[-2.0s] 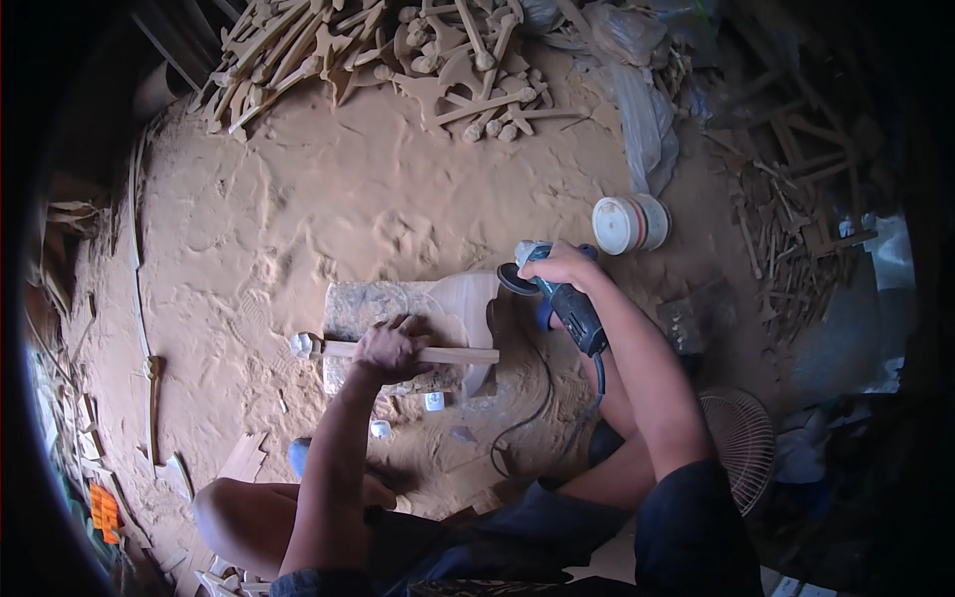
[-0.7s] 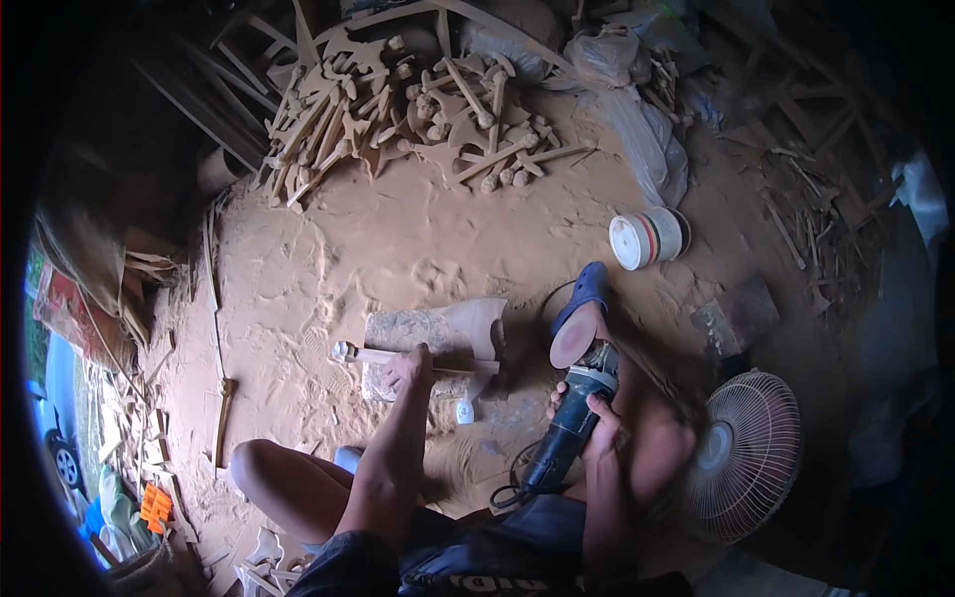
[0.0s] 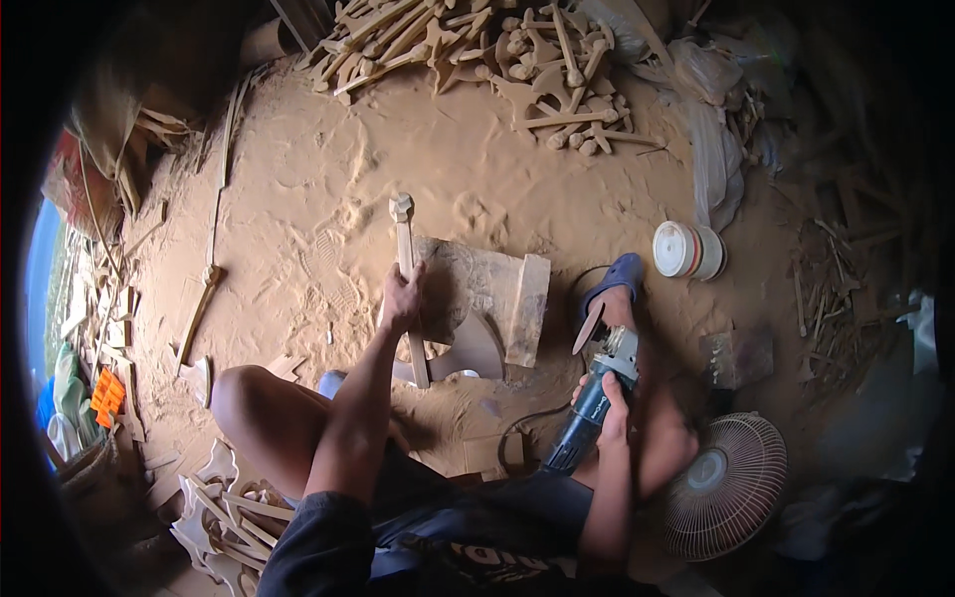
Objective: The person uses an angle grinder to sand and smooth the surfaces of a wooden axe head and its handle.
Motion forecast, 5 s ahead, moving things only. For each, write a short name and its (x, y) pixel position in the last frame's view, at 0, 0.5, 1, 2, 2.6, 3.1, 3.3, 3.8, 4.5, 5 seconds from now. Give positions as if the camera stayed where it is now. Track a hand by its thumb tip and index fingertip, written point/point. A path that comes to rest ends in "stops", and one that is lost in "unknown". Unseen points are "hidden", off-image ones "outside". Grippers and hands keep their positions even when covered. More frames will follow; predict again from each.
wooden axe: (412, 306) (414, 311) (430, 303) stops
teal angle grinder: (595, 397) (582, 382) (544, 347) (530, 335) (530, 349) (551, 345) (559, 340) (483, 307) stops
left hand: (423, 262)/(419, 271) (421, 260)/(422, 264) (431, 262)/(423, 269) (430, 261)/(423, 269) (428, 261)/(421, 267) (429, 261)/(422, 266) (436, 260)/(431, 254) (436, 263)/(430, 262) stops
right hand: (606, 373)/(588, 370) (575, 361)/(597, 347) (528, 367)/(567, 327) (511, 359)/(550, 323) (515, 372)/(556, 339) (538, 366)/(581, 335) (545, 359)/(587, 320) (493, 328)/(500, 280) stops

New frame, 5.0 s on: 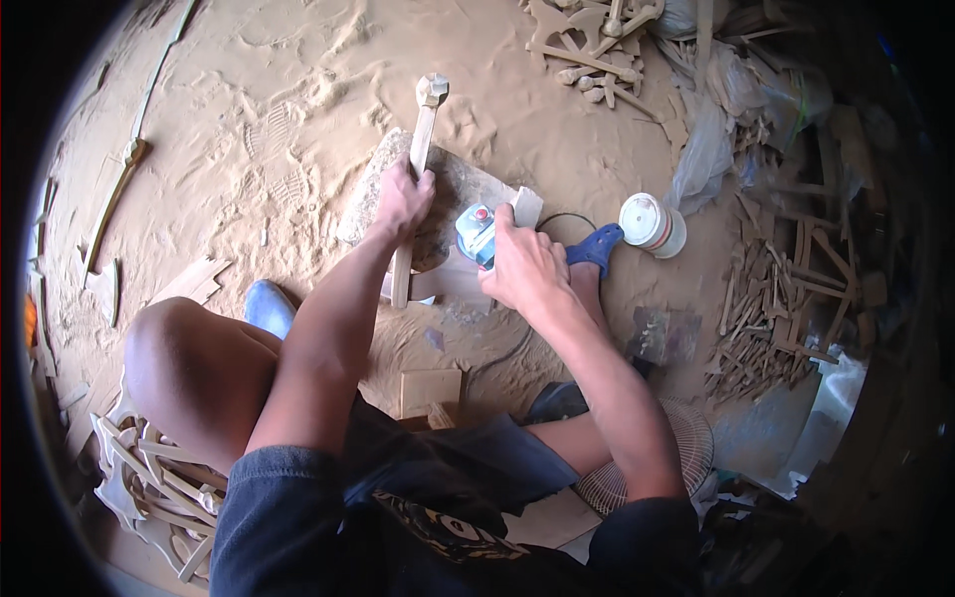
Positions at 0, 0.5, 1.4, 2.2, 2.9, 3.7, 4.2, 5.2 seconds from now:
wooden axe: (409, 216) (411, 217) (405, 240) (400, 241) (401, 238) (405, 242) (412, 244) (413, 245)
teal angle grinder: (486, 242) (495, 228) (565, 334) (541, 317) (545, 308) (537, 323) (516, 326) (519, 310)
left hand: (430, 173)/(420, 173) (430, 172)/(420, 173) (400, 179)/(402, 201) (400, 183)/(402, 206) (395, 182)/(399, 210) (400, 182)/(405, 208) (403, 185)/(408, 210) (408, 186)/(411, 210)
right hand: (497, 266)/(513, 218) (501, 266)/(514, 206) (546, 335)/(588, 320) (527, 320)/(572, 301) (526, 314)/(573, 296) (515, 337)/(566, 310) (493, 347)/(544, 307) (499, 325)/(547, 293)

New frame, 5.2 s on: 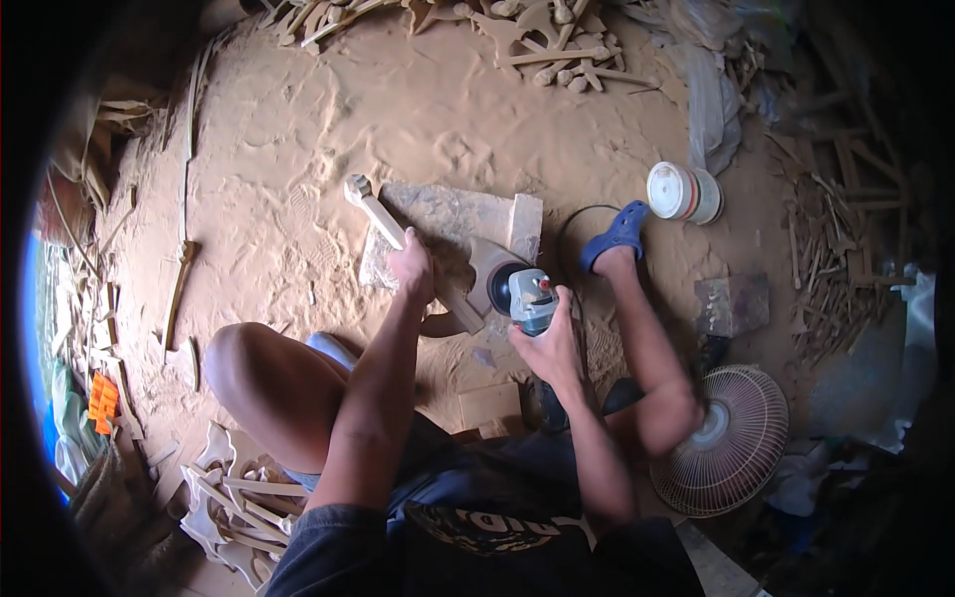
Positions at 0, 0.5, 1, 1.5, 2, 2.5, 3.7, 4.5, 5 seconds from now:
wooden axe: (433, 275) (437, 272) (434, 271) (433, 272) (432, 272) (414, 265) (414, 259) (425, 254) (427, 255)
teal angle grinder: (534, 309) (545, 306) (541, 302) (558, 307) (542, 305) (542, 297) (496, 287) (471, 301) (476, 295)
left hand: (412, 225)/(423, 245) (413, 224)/(425, 246) (413, 225)/(423, 245) (411, 225)/(423, 246) (411, 225)/(421, 246) (408, 223)/(403, 227) (400, 200)/(404, 214) (405, 198)/(399, 206) (406, 200)/(400, 204)
right hand: (516, 328)/(560, 286) (525, 319)/(573, 283) (521, 316)/(569, 280) (538, 317)/(585, 285) (523, 323)/(569, 287) (531, 323)/(569, 274) (502, 317)/(518, 256) (480, 329)/(483, 266) (487, 327)/(485, 269)

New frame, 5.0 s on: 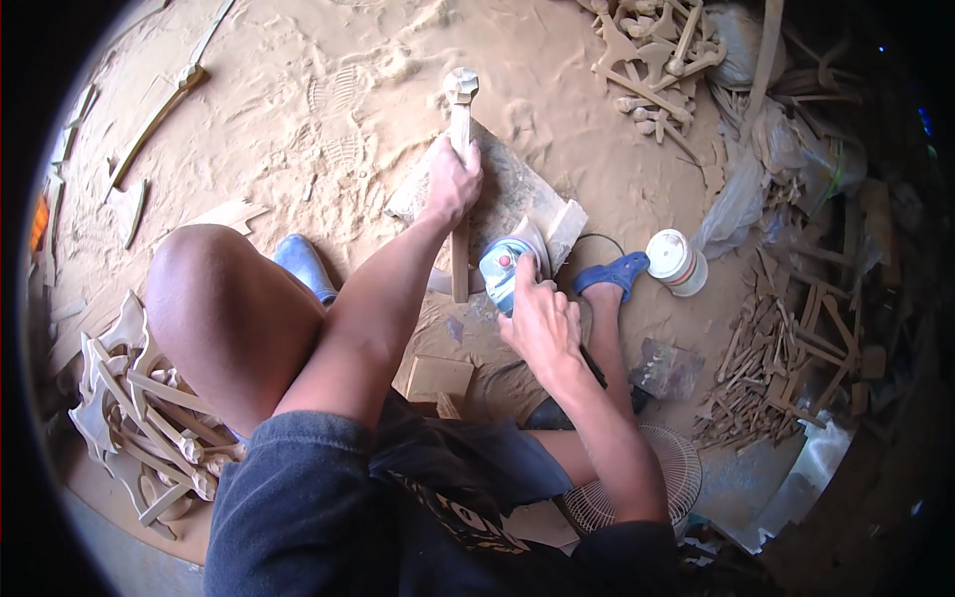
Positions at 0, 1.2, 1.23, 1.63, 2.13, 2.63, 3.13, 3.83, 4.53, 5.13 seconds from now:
wooden axe: (460, 209) (460, 205) (460, 205) (462, 206) (464, 210) (458, 205) (465, 208) (456, 205) (448, 203) (479, 102)
teal angle grinder: (512, 281) (511, 279) (510, 279) (513, 275) (529, 266) (545, 254) (536, 260) (548, 245) (592, 365) (567, 351)
left hand: (472, 145)/(458, 144) (472, 144)/(458, 147) (472, 144)/(458, 147) (473, 145)/(457, 145) (475, 147)/(459, 143) (470, 145)/(457, 148) (473, 145)/(460, 150) (469, 143)/(459, 146) (453, 104)/(443, 123) outside
right hand: (507, 316)/(534, 260) (509, 311)/(541, 258) (506, 312)/(539, 257) (509, 312)/(540, 255) (536, 293)/(540, 239) (544, 291)/(578, 232) (536, 290)/(550, 228) (549, 284)/(575, 228) (613, 343)/(607, 332) (597, 339)/(586, 318)

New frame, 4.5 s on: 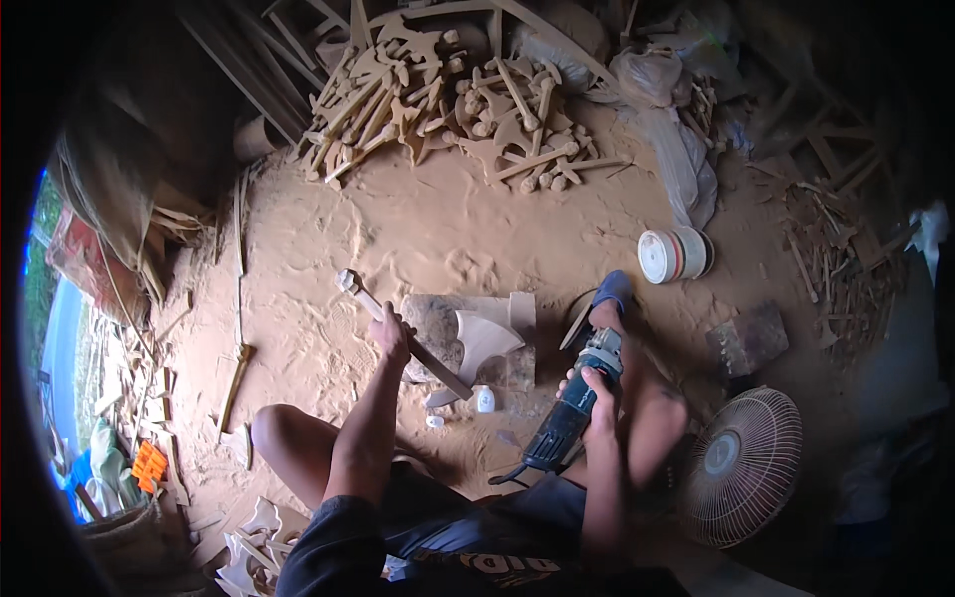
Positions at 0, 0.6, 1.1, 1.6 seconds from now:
wooden axe: (425, 355) (327, 311) (415, 339) (424, 346)
teal angle grinder: (580, 397) (542, 400) (568, 411) (516, 353)
left hand: (382, 297)/(387, 311) (266, 224)/(267, 244) (413, 275)/(416, 288) (417, 287)/(419, 298)
right hand: (581, 369)/(578, 364) (553, 376)/(540, 367) (577, 387)/(564, 374) (504, 374)/(526, 328)

